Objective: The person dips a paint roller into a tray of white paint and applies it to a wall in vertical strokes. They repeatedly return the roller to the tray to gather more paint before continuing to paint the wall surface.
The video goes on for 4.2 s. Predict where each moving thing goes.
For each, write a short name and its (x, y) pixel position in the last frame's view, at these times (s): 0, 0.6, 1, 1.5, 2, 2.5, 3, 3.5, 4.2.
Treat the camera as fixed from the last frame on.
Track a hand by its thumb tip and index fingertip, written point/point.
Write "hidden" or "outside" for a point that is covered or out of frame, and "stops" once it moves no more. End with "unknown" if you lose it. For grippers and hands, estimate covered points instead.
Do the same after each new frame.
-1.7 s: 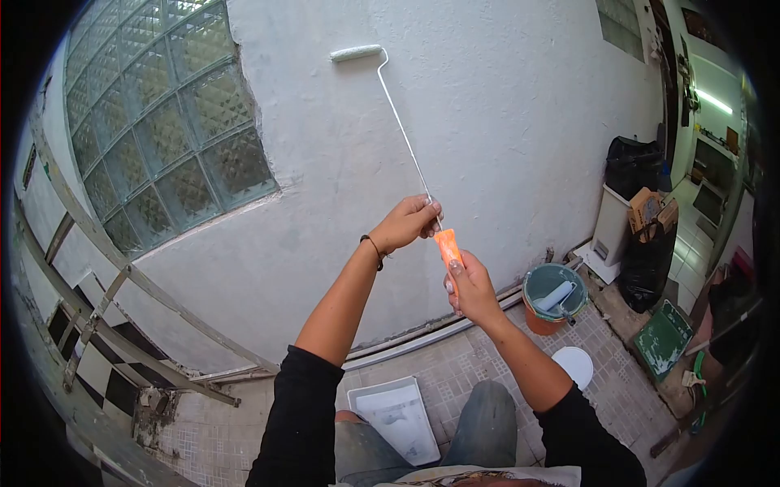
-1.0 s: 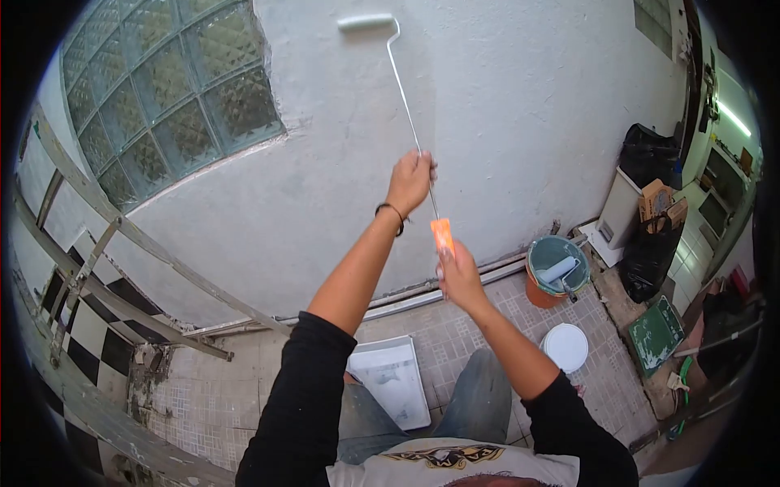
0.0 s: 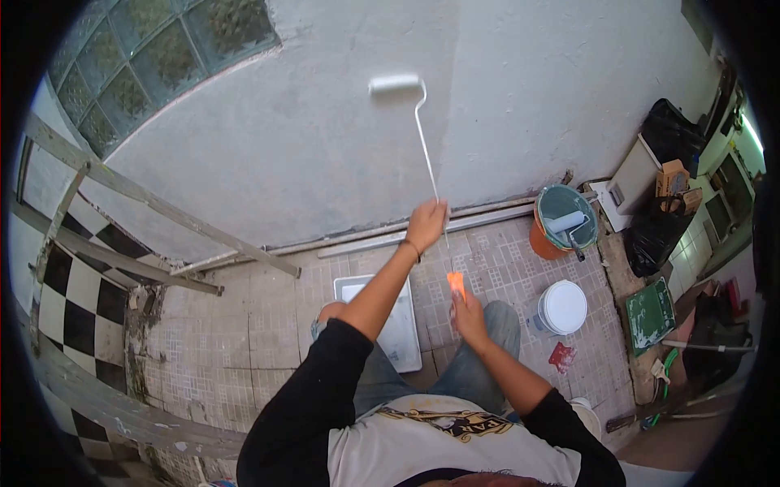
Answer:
long paint roller with orange handle: (433, 179) (431, 237) (429, 258) (428, 260) (427, 260) (430, 246) (429, 242) (426, 246) (437, 159)
left hand: (443, 200)/(442, 216) (439, 248)/(442, 262) (436, 262)/(438, 276) (436, 264)/(437, 276) (434, 266)/(435, 276) (437, 259)/(441, 269) (436, 256)/(438, 265) (433, 260)/(435, 269) (446, 180)/(447, 197)
right hand: (456, 291)/(453, 305) (452, 325)/(451, 341) (450, 331)/(450, 344) (449, 325)/(452, 333) (444, 334)/(448, 339) (452, 337)/(458, 339) (445, 340)/(451, 340) (444, 339)/(451, 341) (445, 295)/(448, 295)

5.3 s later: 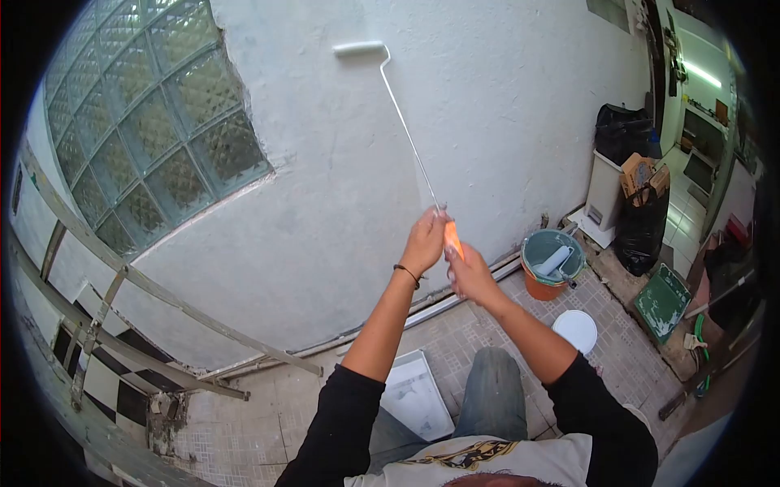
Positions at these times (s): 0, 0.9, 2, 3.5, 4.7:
long paint roller with orange handle: (412, 146) (441, 118) (422, 209) (434, 290) hidden
left hand: (440, 212)/(444, 209) (422, 167)/(420, 169) (473, 300)/(464, 294) (473, 345)/(471, 334) (457, 413)/(456, 408)
right hand: (450, 246)/(448, 260) (487, 201)/(488, 220) (468, 307)/(465, 312) (475, 370)/(478, 377) (449, 364)/(456, 368)

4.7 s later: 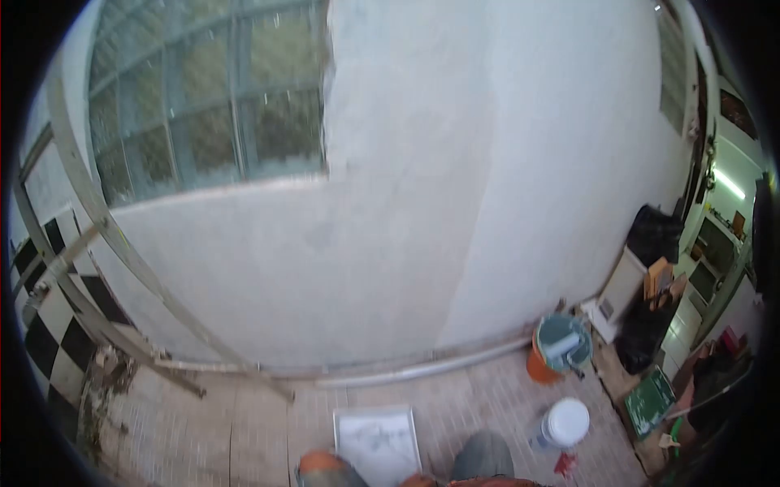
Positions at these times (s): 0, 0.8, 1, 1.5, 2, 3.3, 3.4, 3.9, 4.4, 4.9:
long paint roller with orange handle: hidden (443, 477) (403, 464) (402, 461) (413, 464) (397, 112) (410, 50) outside outside hidden
left hand: (432, 478)/(428, 471) outside (430, 470)/(436, 479) (436, 471)/(441, 479) (448, 482)/outside (661, 296)/(657, 334) (634, 181)/(640, 225) outside outside unknown
right hand: (453, 436)/(456, 441) outside outside outside outside unknown

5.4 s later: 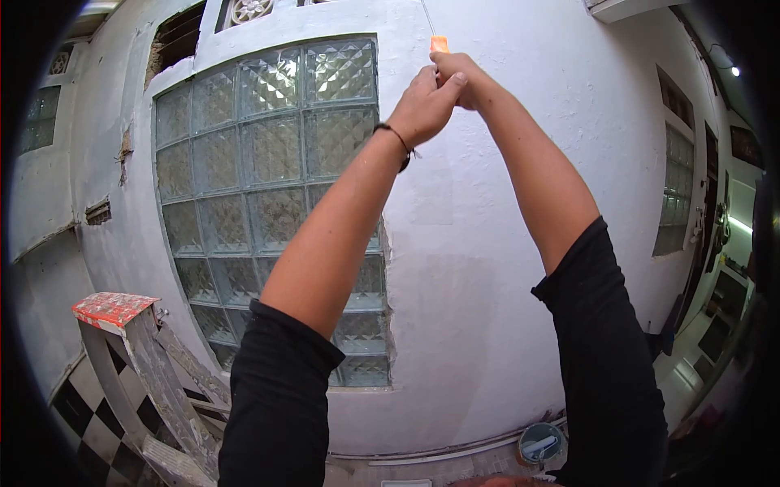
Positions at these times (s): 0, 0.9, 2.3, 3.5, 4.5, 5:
long paint roller with orange handle: (428, 15) (429, 145) (421, 146) (417, 346) (416, 347) (430, 284)
left hand: (467, 76)/(449, 78) (442, 286)/(434, 269) (416, 297)/(407, 276) (418, 453)/(425, 451) (414, 459)/(415, 460) (425, 408)/(431, 396)
right hand: (431, 60)/(428, 70) (440, 246)/(440, 250) (430, 249)/(431, 255) (412, 448)/(412, 447) (410, 449)/(406, 449) (425, 395)/(422, 397)

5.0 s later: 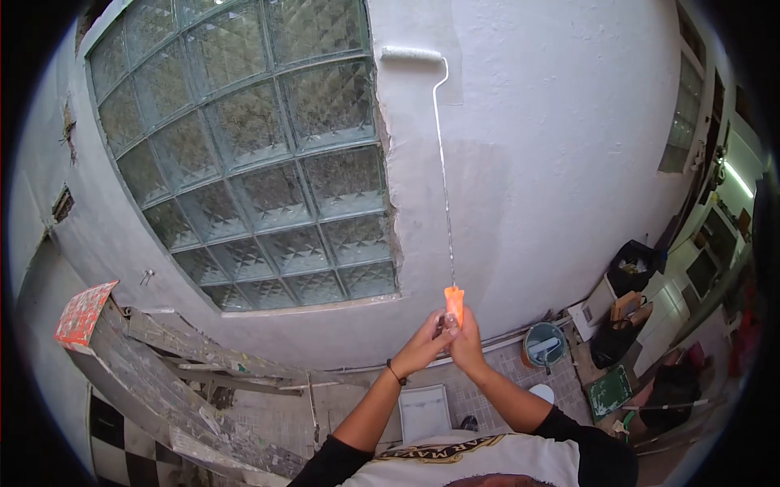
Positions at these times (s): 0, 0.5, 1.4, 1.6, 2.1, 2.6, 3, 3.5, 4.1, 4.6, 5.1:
long paint roller with orange handle: (444, 177) (444, 252) (465, 114) (474, 48) outside outside outside (486, 163) (481, 232) (485, 120) outside
left hand: (453, 329)/(455, 313) (474, 350)/(475, 343) (468, 292)/(474, 278) (484, 230)/(484, 200) (512, 87)/(487, 62) (504, 103)/(481, 63) (499, 161)/(484, 133) (502, 234)/(499, 220) (500, 291)/(504, 292) (489, 257)/(491, 249) (515, 124)/(500, 96)
right hand: (450, 313)/(446, 315) (469, 356)/(469, 349) (476, 249)/(471, 254) (491, 173)/(483, 183) outside outside (515, 93)/(514, 111) (500, 291)/(497, 290) (497, 349)/(497, 348) (502, 253)/(498, 256) (498, 62)/(496, 85)

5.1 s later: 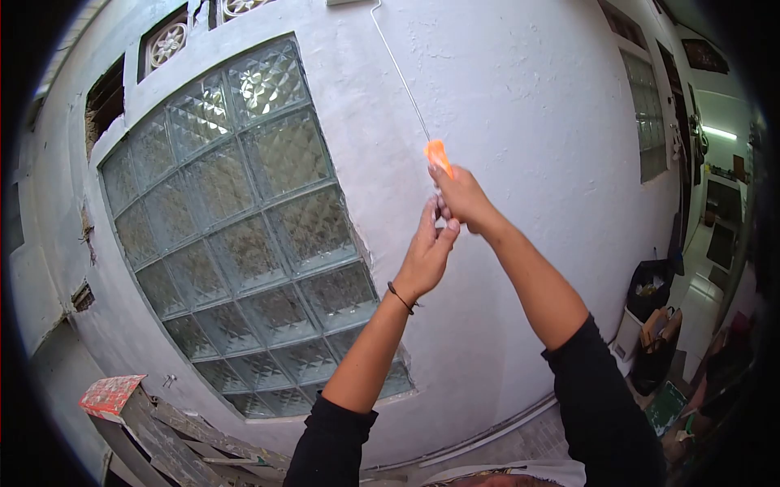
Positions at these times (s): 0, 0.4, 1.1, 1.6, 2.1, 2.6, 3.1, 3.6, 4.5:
long paint roller with orange handle: (403, 80) outside (423, 110) (414, 128) (420, 167) (408, 152) (447, 299) (424, 227) (403, 210)
left hand: (453, 221)/(443, 196) (442, 190)/(422, 160) (450, 255)/(442, 229) (462, 255)/(452, 228) (458, 306)/(451, 277) (446, 300)/(438, 275) (481, 391)/(484, 386) (474, 359)/(477, 346) (453, 345)/(457, 332)
right hand: (431, 166)/(438, 187) (397, 36)/(408, 57) (459, 203)/(464, 216) (452, 232)/(454, 238) (455, 282)/(455, 285) (443, 267)/(445, 271) (485, 392)/(487, 388) (470, 338)/(475, 337) (444, 326)/(450, 328)

